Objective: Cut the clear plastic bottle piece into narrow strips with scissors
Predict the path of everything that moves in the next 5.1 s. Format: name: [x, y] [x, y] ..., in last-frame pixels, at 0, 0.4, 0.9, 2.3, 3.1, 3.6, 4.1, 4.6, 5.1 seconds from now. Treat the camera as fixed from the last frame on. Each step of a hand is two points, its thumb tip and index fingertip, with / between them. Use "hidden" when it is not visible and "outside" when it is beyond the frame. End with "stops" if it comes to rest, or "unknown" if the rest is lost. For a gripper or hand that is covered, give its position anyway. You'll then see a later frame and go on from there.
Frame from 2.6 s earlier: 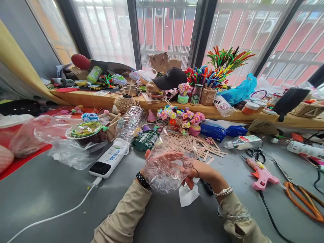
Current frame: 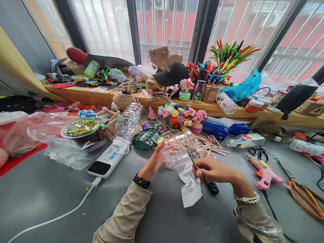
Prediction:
clear plastic bottle piece: [180, 148] [178, 148] [178, 148] [177, 151] [175, 149] stops
small metal scissors: [194, 165] [194, 161] [192, 159] [190, 160] [191, 160] [190, 158] [190, 158] [190, 158] [191, 160]
left hand: [164, 139]/[172, 141] [169, 145]/[164, 137] [168, 144]/[165, 139] [165, 143]/[168, 142] [165, 144]/[165, 139] [164, 143]/[163, 139] [164, 144]/[162, 138] [164, 144]/[162, 138] [166, 147]/[163, 137]
right hand: [194, 173]/[199, 180] [194, 168]/[199, 174] [188, 166]/[197, 171] [193, 168]/[194, 174] [190, 166]/[196, 175] [187, 163]/[196, 174] [188, 165]/[195, 174] [186, 160]/[196, 172] [188, 168]/[196, 173]

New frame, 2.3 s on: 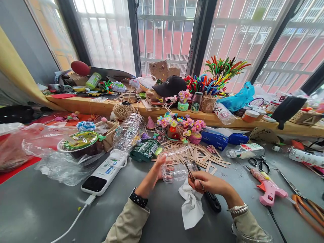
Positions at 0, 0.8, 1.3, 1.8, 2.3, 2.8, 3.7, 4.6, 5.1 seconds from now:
left hand: [165, 155]/[168, 153] [165, 157]/[164, 150] [163, 155]/[162, 150] [164, 157]/[162, 150] [163, 156]/[161, 150] [165, 160]/[163, 149] [163, 156]/[165, 151] [168, 159]/[167, 153] [168, 159]/[166, 154]
right hand: [194, 184]/[196, 189] [191, 181]/[197, 191] [188, 177]/[197, 189] [189, 180]/[196, 190] [187, 175]/[197, 187] [189, 183]/[197, 188] [193, 187]/[201, 193] [190, 183]/[200, 189] [191, 177]/[198, 187]

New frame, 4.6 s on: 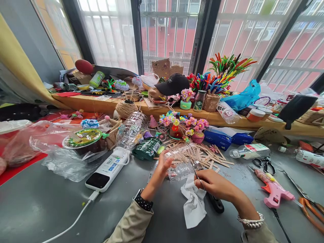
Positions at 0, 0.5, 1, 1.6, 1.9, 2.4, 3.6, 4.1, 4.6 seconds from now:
right hand: [193, 181]/[203, 188] [194, 176]/[201, 186] [191, 174]/[201, 184] [192, 179]/[202, 185] stops

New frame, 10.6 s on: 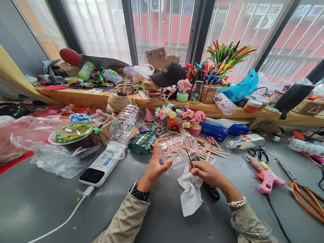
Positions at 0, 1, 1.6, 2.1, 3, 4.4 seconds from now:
small metal scissors: [191, 162] [191, 159] [192, 160] [191, 163] [189, 163] [197, 166]
left hand: [172, 159]/[162, 141] [173, 160]/[162, 140] [156, 151]/[164, 138] [167, 154]/[162, 139] [166, 155]/[160, 141] [177, 171]/[161, 142]
right hand: [188, 168]/[194, 176] [188, 164]/[195, 173] [189, 164]/[200, 173] [190, 169]/[196, 176] [187, 167]/[197, 177] [197, 173]/[197, 176]

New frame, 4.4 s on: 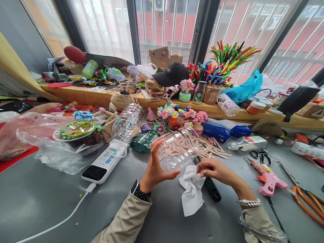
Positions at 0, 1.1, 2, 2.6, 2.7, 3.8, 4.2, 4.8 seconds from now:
left hand: [179, 171]/[163, 142] [169, 155]/[166, 140] [171, 153]/[166, 142] [169, 154]/[163, 138] [170, 155]/[163, 138] [163, 145]/[166, 142] [165, 146]/[168, 144] [170, 152]/[165, 141]
right hand: [199, 173]/[198, 176] [197, 172]/[210, 179] [196, 174]/[206, 179] [192, 174]/[201, 179] [191, 173]/[202, 179] [206, 178]/[207, 185] [204, 182]/[206, 188] [193, 172]/[199, 179]

